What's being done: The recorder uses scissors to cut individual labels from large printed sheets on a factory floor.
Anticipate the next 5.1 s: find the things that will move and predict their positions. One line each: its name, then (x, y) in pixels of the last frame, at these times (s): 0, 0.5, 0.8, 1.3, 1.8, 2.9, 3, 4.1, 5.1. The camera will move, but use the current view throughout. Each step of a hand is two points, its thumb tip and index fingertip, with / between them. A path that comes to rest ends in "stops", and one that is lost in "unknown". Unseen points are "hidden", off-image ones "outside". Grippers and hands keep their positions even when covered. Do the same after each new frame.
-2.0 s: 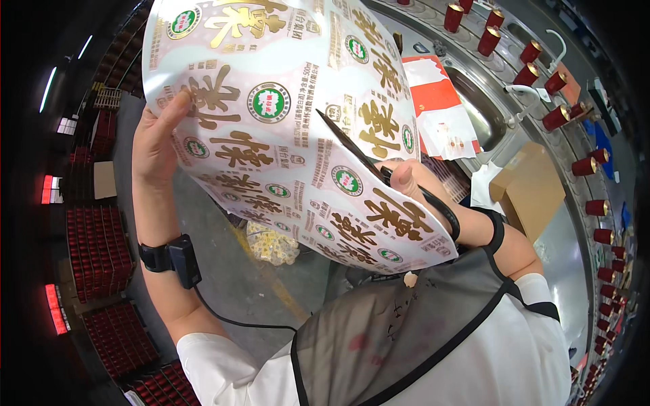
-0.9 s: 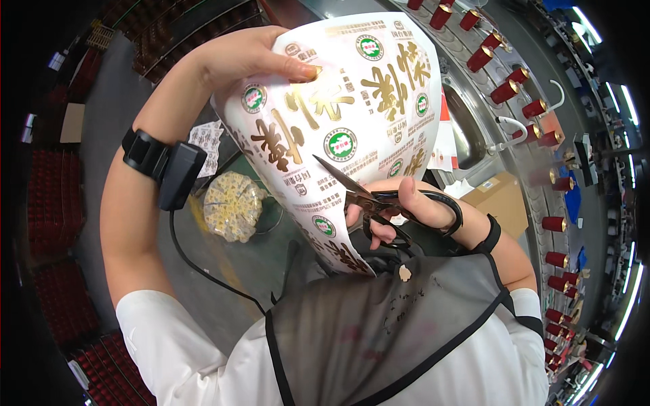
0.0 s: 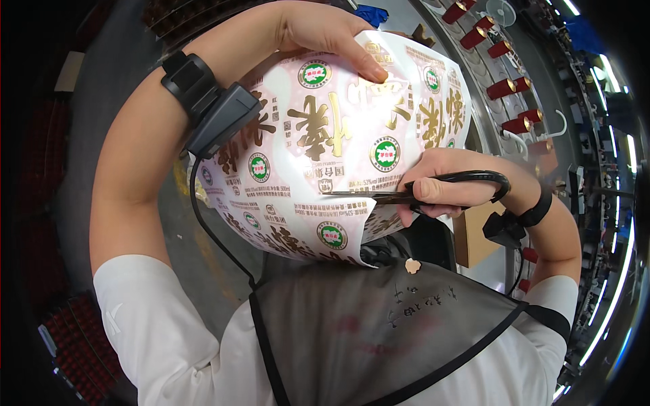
black-handled scissors: (406, 196) (411, 202) (399, 159) (372, 134) (379, 153) (407, 75) (406, 74) (267, 71) (249, 41)
gold calligraphy label sheet: (330, 152) (331, 151) (351, 77) (323, 79) (330, 86) (372, 75) (373, 74) (226, 47) (194, 31)
left hand: (382, 81)/(389, 86) (382, 73)/(387, 77) outside/(368, 1) (338, 2)/(349, 5) (331, 6)/(336, 11) outside outside (219, 1)/(233, 5) outside
right hand: (410, 188)/(422, 225) (410, 204)/(421, 223) (395, 175)/(380, 182) (364, 145)/(347, 137) (371, 159)/(355, 161) (428, 136)/(403, 138) (430, 133)/(406, 137) (254, 66)/(252, 106) (248, 4)/(243, 73)

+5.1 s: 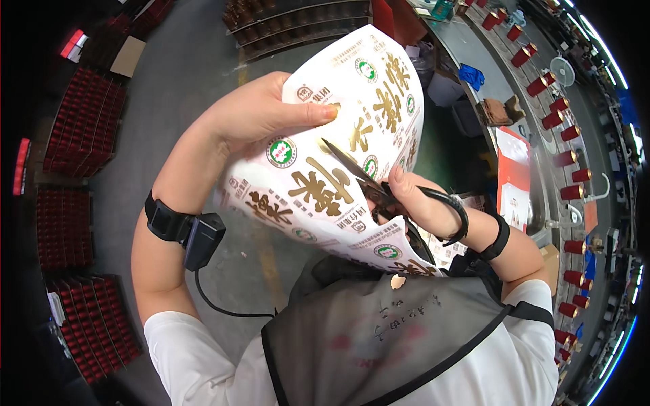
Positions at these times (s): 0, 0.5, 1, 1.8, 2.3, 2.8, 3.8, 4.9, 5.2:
black-handled scissors: (388, 199) (400, 171) (401, 162) (408, 255) (466, 298) (475, 301) (482, 278) (483, 248) (490, 298)
gold calligraphy label sheet: (330, 167) (328, 166) (331, 169) (379, 286) outside outside (496, 404) outside outside
left hand: (336, 113)/(347, 106) (332, 111)/(332, 111) (339, 111)/(341, 111) (361, 257)/(400, 180) (417, 371)/(568, 261) (448, 380)/(568, 279) (475, 318)/(531, 248) (493, 321)/(554, 234) (479, 330)/(545, 250)
right hand: (395, 165)/(374, 218) (396, 140)/(407, 207) (398, 154)/(414, 188) (420, 265)/(382, 267) (501, 307)/(388, 285) (496, 307)/(412, 285) (472, 306)/(456, 270) (463, 299)/(462, 276) (470, 321)/(457, 295)

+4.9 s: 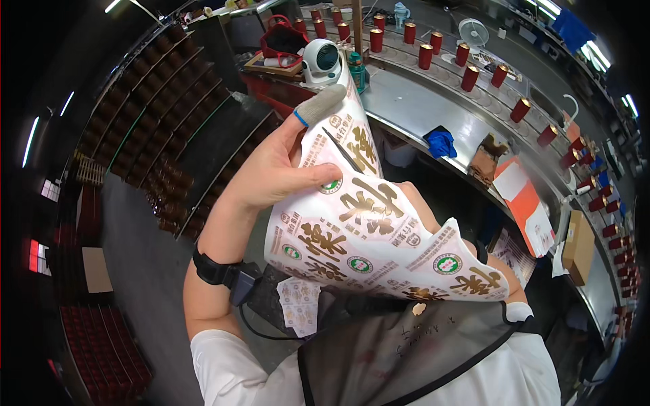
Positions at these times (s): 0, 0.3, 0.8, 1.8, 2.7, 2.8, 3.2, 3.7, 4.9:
black-handled scissors: (350, 162) (372, 185) (369, 200) (353, 266) (414, 217) (434, 239) (521, 322) (521, 310) (500, 328)
gold calligraphy label sheet: (355, 213) (349, 214) (341, 225) (308, 337) (297, 310) (306, 299) (332, 300) stops
smaller piece of gold calligraphy label sheet: hidden hidden hidden (322, 291) (400, 224) (410, 218) stops
left hand: (341, 169)/(335, 96) (336, 184)/(348, 109) (328, 227)/(358, 153) (271, 311)/(278, 304) (296, 298)/(297, 292) (307, 293)/(308, 285) (346, 261)/(348, 251) (478, 283)/(485, 278) (506, 302)/(508, 296)
right hand: (375, 218)/(365, 202) (362, 209)/(346, 202) (357, 217)/(357, 224) (343, 275)/(339, 268) (412, 222)/(413, 218) (437, 246)/(435, 240) (517, 319)/(522, 320) (517, 312)/(521, 311) (497, 324)/(498, 323)

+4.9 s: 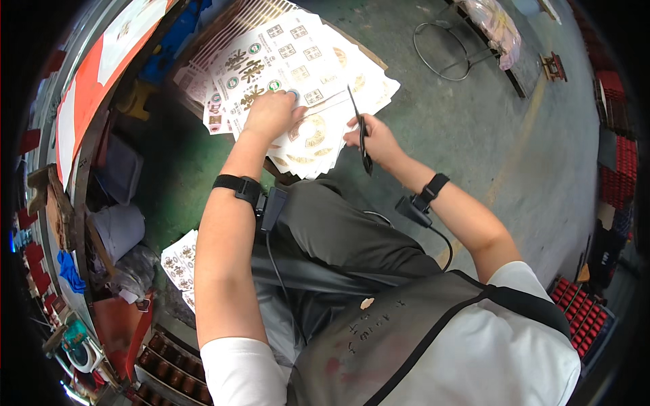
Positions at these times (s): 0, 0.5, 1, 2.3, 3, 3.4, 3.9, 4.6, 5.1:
black-handled scissors: (362, 127) (357, 126) (366, 83) (357, 61) (334, 130) (329, 133) (332, 118) (367, 324) (373, 251)
label sheet with square seals and gold characters: (279, 71) (283, 64) (280, 64) (265, 61) (164, 175) (189, 260) (208, 268) (237, 242) (246, 260)
sheet with gold ring decals: (317, 132) (317, 132) (317, 132) (317, 132) (308, 136) (310, 125) (304, 140) (264, 273) (277, 274)
left hand: (302, 111)/(289, 105) (302, 107)/(284, 106) (299, 106)/(285, 108) (236, 105)/(230, 104) (158, 240)/(154, 226) (189, 312)/(184, 301) (201, 328)/(195, 315) (237, 312)/(230, 290) (232, 321)/(233, 301)
right hand: (347, 136)/(349, 128) (343, 133)/(347, 126) (350, 86)/(357, 82) (339, 69)/(340, 58) (336, 141)/(333, 125) (335, 138)/(326, 129) (347, 120)/(331, 114) (379, 322)/(361, 331) (347, 278)/(343, 247)

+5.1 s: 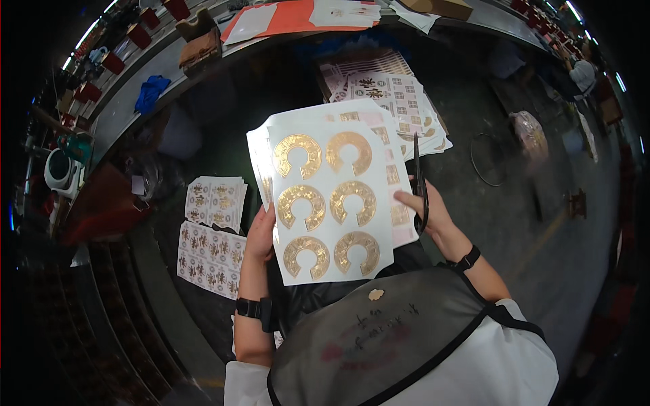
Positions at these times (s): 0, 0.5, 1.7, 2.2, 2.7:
black-handled scissors: (419, 186) (402, 214) outside outside outside
label sheet with square seals and gold characters: (325, 167) (318, 165) outside (292, 4) (297, 4)
sheet with gold ring decals: (327, 203) (328, 204) outside (298, 6) (302, 8)
left hand: (273, 204)/(284, 195) (288, 217)/(291, 208) (221, 195)/(229, 201) (230, 198)/(240, 207) (222, 234)/(233, 240)
right hand: (396, 197)/(399, 183) (374, 215)/(366, 196) outside outside outside

